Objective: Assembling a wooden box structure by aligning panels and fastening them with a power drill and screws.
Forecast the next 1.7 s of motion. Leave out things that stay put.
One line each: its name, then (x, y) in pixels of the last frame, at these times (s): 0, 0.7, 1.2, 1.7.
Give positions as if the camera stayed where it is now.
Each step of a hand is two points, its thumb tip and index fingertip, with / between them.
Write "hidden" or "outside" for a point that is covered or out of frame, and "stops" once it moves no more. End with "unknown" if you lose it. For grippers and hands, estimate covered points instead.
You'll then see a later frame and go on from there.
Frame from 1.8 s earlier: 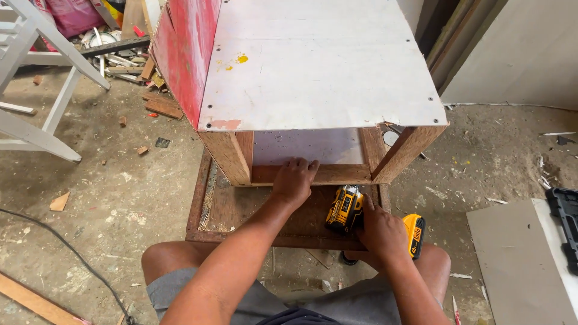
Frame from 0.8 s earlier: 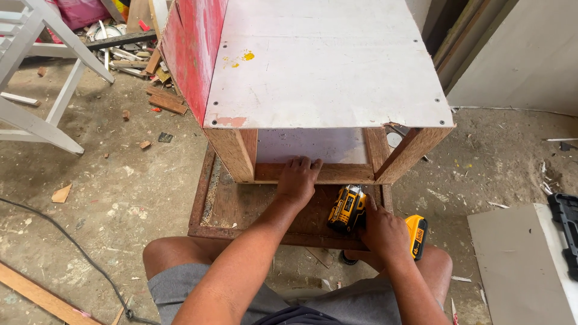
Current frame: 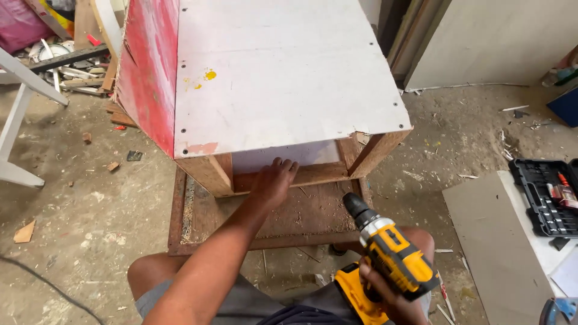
yellow and black cordless drill: (384, 260) (396, 250) (401, 250) (375, 224)
left hand: (277, 178)/(295, 160) (287, 186)/(301, 170) (353, 152)/(354, 144) (377, 148)/(368, 145)
right hand: (364, 270)/(364, 266) (381, 242)/(374, 247) (371, 246)/(380, 229) (345, 224)/(362, 220)

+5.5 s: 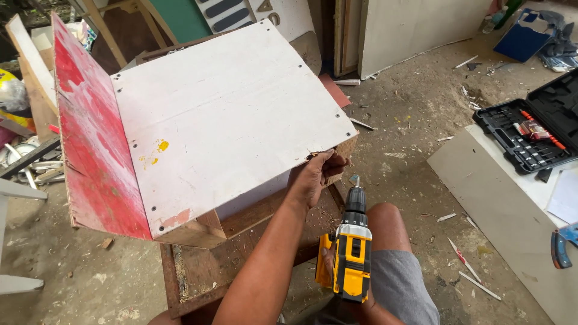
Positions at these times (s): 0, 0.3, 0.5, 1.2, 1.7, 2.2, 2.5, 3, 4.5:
yellow and black cordless drill: hidden hidden (367, 254) (372, 266) (391, 262) (399, 256) (389, 253) (313, 254) (297, 249)
wooden box with white and red panels: (221, 140) (221, 140) (221, 140) (221, 140) (221, 140) (221, 140) (221, 140) (220, 137) (129, 110)
small black screw: hidden (328, 160) hidden hidden hidden (281, 238) (281, 238) hidden hidden
left hand: (333, 152)/(342, 158) (323, 156)/(334, 161) (317, 184)/(318, 189) (282, 232)/(280, 240) (293, 211)/(283, 198) (239, 234)/(225, 222) (202, 262)/(171, 257) (204, 217)/(141, 227) (87, 160)/(10, 165)

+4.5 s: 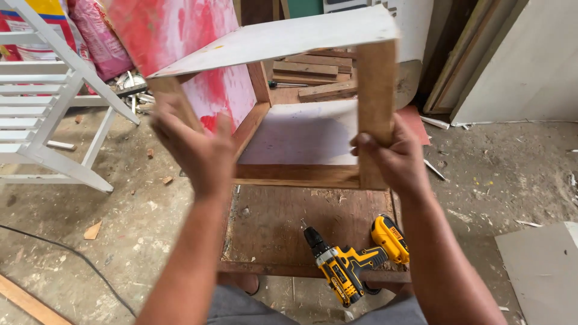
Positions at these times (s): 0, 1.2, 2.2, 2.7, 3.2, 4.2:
wooden box with white and red panels: (271, 81) (239, 106) (368, 104) (346, 114) (340, 106) (345, 120)
left hand: (228, 111)/(180, 95) (141, 158)/(123, 104) (320, 226)/(310, 191) (264, 209)/(249, 194) (255, 208)/(249, 191) (253, 229)/(238, 202)
right hand: (358, 139)/(366, 125) (403, 120)/(375, 93) (315, 149)/(336, 132) (402, 163)/(473, 138) (410, 149)/(433, 139) (372, 245)/(381, 230)

